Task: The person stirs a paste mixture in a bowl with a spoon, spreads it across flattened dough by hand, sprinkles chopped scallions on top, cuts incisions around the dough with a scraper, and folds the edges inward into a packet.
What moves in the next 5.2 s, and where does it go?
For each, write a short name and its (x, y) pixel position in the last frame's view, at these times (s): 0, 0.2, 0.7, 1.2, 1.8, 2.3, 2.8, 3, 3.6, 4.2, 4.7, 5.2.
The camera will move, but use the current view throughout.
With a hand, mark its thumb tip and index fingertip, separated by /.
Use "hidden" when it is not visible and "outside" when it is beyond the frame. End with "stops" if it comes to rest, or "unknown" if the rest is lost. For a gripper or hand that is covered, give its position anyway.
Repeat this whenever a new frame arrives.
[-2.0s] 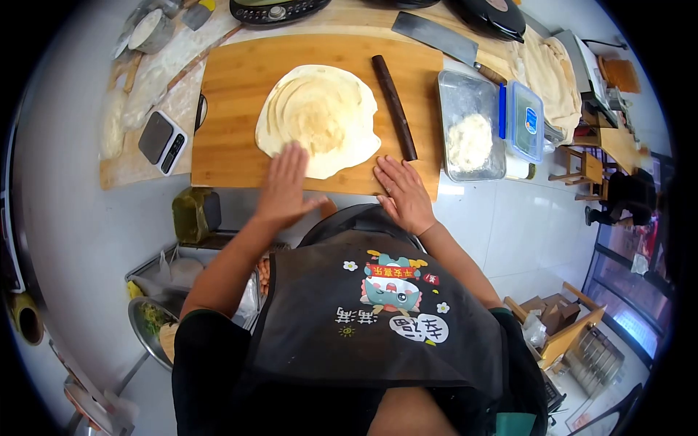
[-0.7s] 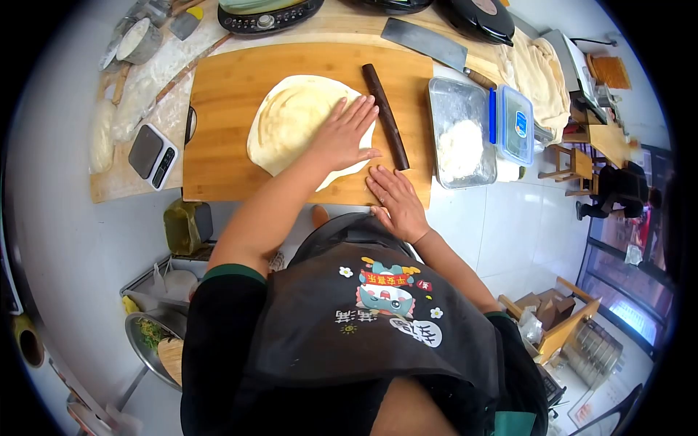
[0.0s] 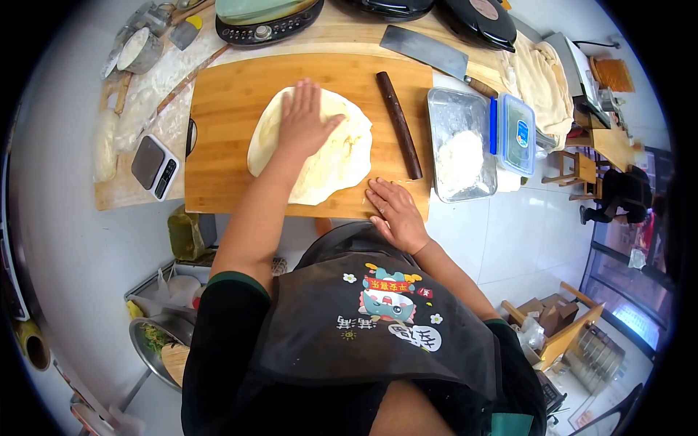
left hand: (339, 117)/(313, 85) (366, 133)/(346, 94) (355, 213)/(354, 169) (302, 130)/(284, 97) (367, 199)/(356, 155) (380, 169)/(372, 130) (394, 113)/(392, 105) (439, 116)/(442, 115) (445, 127)/(448, 127) (429, 138)/(435, 135) (412, 152)/(417, 145) (426, 160)/(431, 153)
right hand: (377, 218)/(372, 192) (376, 218)/(372, 191) (376, 219)/(372, 193) (375, 217)/(369, 192) (375, 220)/(372, 196) (380, 234)/(381, 208) (539, 150)/(537, 148) (531, 143)/(526, 144) (530, 144)/(528, 148) (526, 142)/(528, 148) (528, 143)/(530, 149) (517, 118)/(521, 97)

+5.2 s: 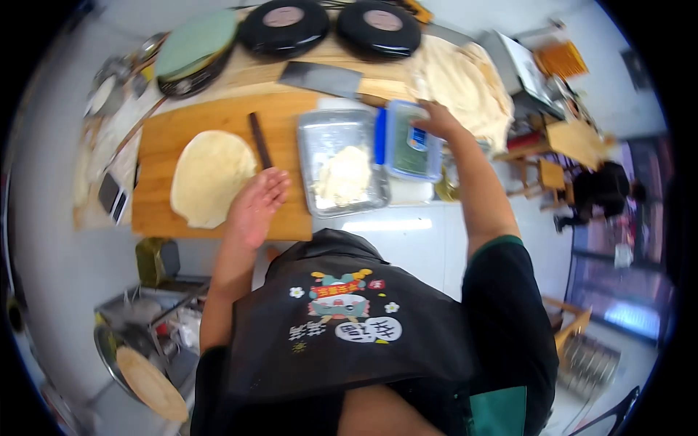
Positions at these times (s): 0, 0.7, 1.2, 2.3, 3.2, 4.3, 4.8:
clear plastic lid with blue rim and label: (413, 141) (413, 151) (416, 161) (372, 93) (378, 92) stops
handful of chopped scallions: hidden hidden hidden hidden (399, 151) (207, 171) (228, 146)
left hand: (260, 177)/(276, 171) (309, 121)/(317, 118) (386, 87)/(394, 94) (330, 112)/(338, 109) (275, 162)/(289, 155) (178, 254)/(187, 245) (167, 250)/(175, 241)
right hand: (413, 122)/(421, 100) (411, 124)/(415, 111) (410, 136)/(410, 123) (398, 82)/(400, 87) (404, 159)/(398, 150) (204, 174)/(200, 174) (222, 148)/(220, 146)

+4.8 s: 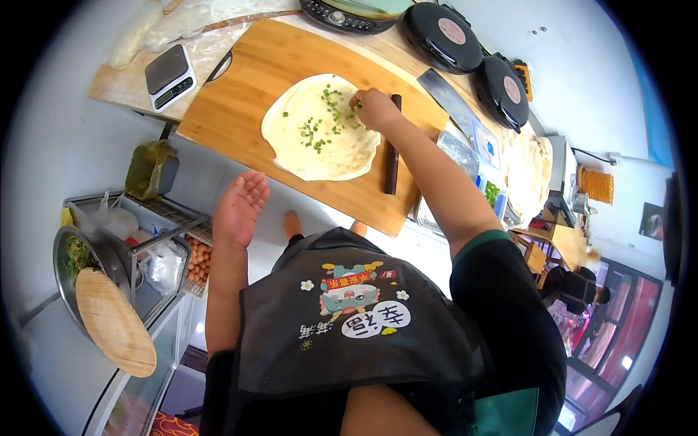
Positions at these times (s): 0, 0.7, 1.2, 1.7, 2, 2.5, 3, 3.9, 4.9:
handful of chopped scallions: (353, 107) (328, 102) (326, 123) stops
left hand: (240, 180)/(253, 173) (237, 177)/(250, 172) (228, 182)/(240, 177) (273, 164)/(286, 159) (338, 165)/(348, 164) (353, 177)/(360, 174) (334, 180)/(342, 177) (258, 190)/(269, 184) (253, 177)/(261, 172)
right hand: (358, 108)/(353, 104) (332, 106)/(326, 101) (289, 148)/(285, 137) (466, 193)/(462, 185) (483, 237)/(486, 232) (478, 232)/(490, 222) (483, 223)/(486, 213) (365, 123)/(371, 120) (292, 142)/(286, 136)

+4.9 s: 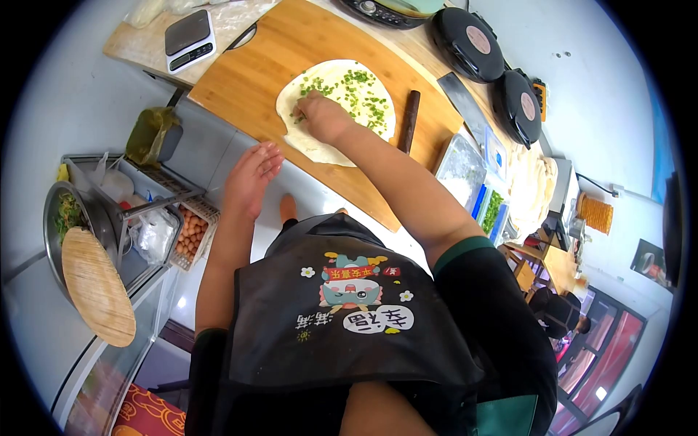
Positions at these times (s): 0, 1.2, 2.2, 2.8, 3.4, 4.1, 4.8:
left hand: (262, 149)/(271, 146) (317, 127)/(312, 90) (330, 105)/(332, 74) (362, 187)/(375, 151) (362, 159)/(375, 129) (304, 151)/(294, 117) (276, 143)/(265, 109)
right hand: (306, 121)/(301, 114) (358, 179)/(356, 147) (378, 125)/(380, 101) (467, 164)/(467, 154) (480, 244)/(483, 242) (488, 208)/(489, 208) (376, 122)/(375, 109)

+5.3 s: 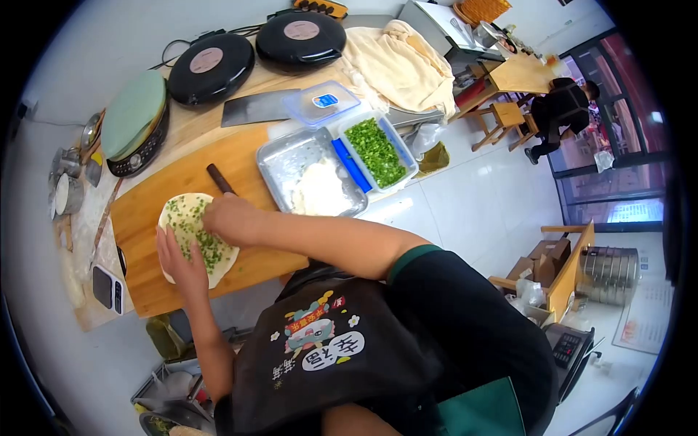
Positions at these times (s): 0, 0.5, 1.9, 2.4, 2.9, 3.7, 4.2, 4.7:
clear plastic lid with blue rim and label: (321, 104) (320, 104) (382, 152) (386, 163) (373, 154) (367, 148) (373, 142) (360, 141)
left hand: (192, 242)/(169, 225) (264, 126)/(260, 126) (358, 121)/(356, 119) (380, 123)/(378, 122) (370, 114)/(365, 112) (340, 125)/(334, 113) (351, 128)/(346, 113) (337, 129)/(328, 112)
right hand: (220, 237)/(214, 235) (345, 91)/(350, 89) (419, 170)/(416, 182) (409, 193)/(398, 207) (405, 182)/(405, 191) (401, 144)/(396, 144) (400, 142)/(403, 136) (386, 139)/(394, 132)

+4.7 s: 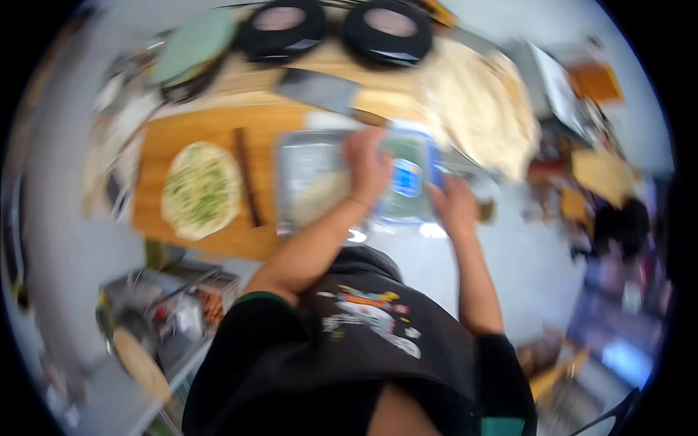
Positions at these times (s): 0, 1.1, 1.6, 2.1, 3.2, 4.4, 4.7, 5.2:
metal dough scraper with yellow handle: hidden (139, 87) (139, 87) (155, 78) (188, 233) (180, 246) (175, 224) (155, 231)
left hand: (383, 154)/(381, 133) (180, 208)/(169, 182) (118, 147)/(127, 142) (141, 90)/(147, 89) (121, 154)/(129, 147) (135, 190)/(142, 184) (137, 186)/(144, 181) (134, 182)/(142, 176)
right hand: (433, 188)/(447, 184) (199, 240)/(194, 223) (136, 136)/(145, 123) (157, 73)/(170, 64) (199, 232)/(206, 230) (190, 247)/(196, 244) (182, 234)/(188, 236) (166, 241)/(169, 236)

